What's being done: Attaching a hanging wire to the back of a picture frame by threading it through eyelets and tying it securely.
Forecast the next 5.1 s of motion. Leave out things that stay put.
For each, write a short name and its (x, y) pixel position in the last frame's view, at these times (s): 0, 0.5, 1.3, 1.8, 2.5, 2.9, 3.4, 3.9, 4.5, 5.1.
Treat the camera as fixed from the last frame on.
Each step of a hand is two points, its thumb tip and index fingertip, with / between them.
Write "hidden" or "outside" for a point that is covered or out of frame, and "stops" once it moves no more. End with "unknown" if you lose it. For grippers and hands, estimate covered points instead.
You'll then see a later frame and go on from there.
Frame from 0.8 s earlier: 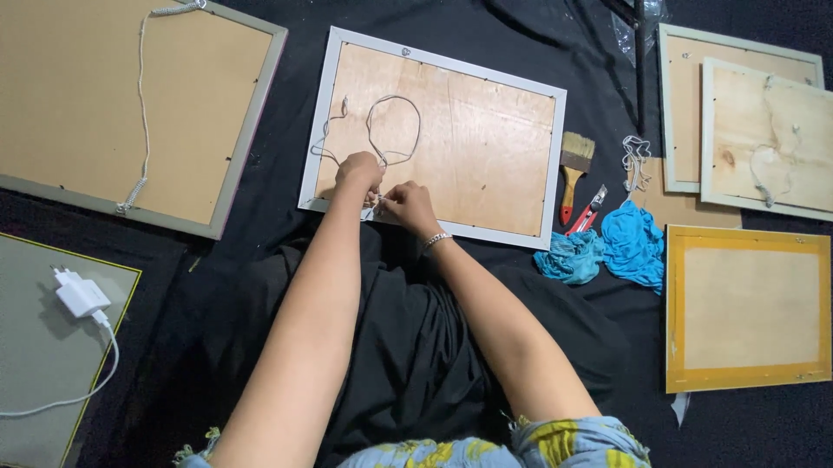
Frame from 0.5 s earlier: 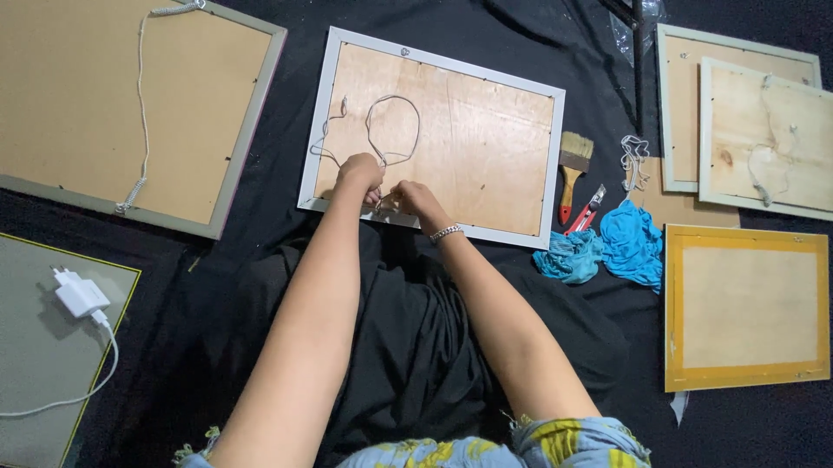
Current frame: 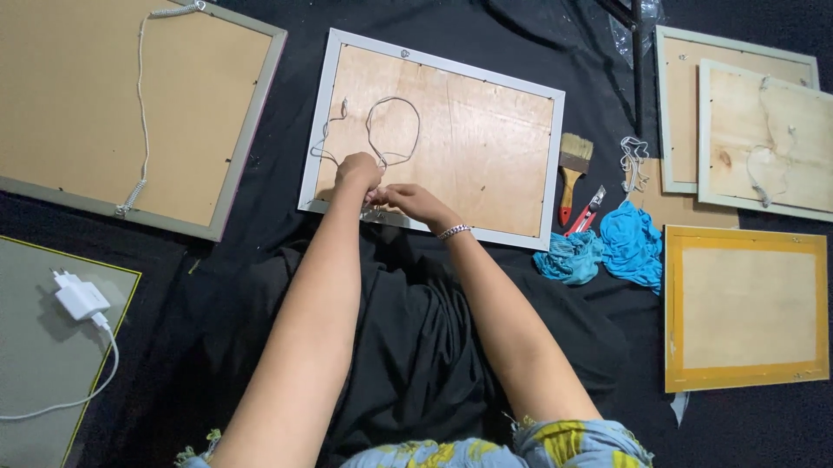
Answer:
right hand: (378, 192)/(374, 201) (376, 205)/(380, 196) (384, 205)/(386, 203) (397, 166)/(395, 177) (390, 205)/(389, 199) (383, 197)/(384, 195) (378, 200)/(379, 197) (394, 179)/(393, 184) (391, 185)/(391, 192) (364, 218)/(361, 218)

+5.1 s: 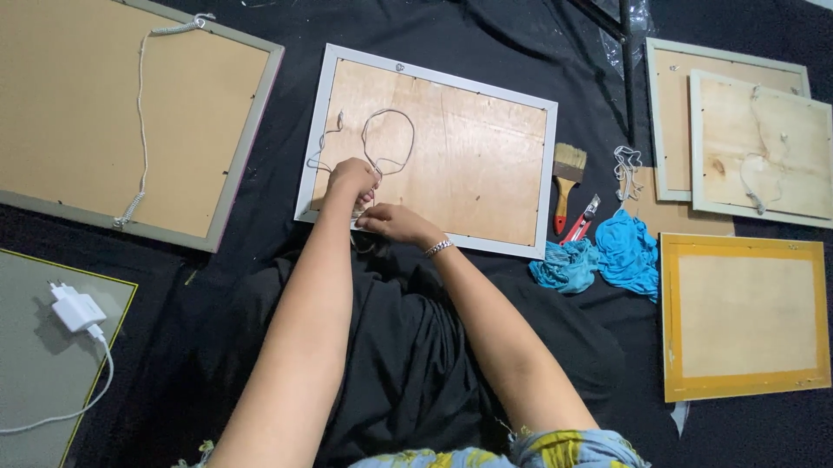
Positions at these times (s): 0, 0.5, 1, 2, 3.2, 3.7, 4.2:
thin gray-white hanging cord: (376, 170) (377, 170) (375, 171) (385, 183) (360, 147) (626, 162) (587, 188)
left hand: (376, 182)/(378, 192) (379, 179)/(380, 189) (373, 175)/(375, 185) (398, 145)/(397, 147) (242, 83)/(258, 81) (403, 192)/(390, 191) (364, 187)/(357, 178)
right hand: (362, 223)/(360, 224) (373, 214)/(379, 212) (392, 194)/(391, 197) (363, 215)/(367, 200) (452, 141)/(446, 140) (627, 174)/(628, 159) (581, 187)/(626, 180)

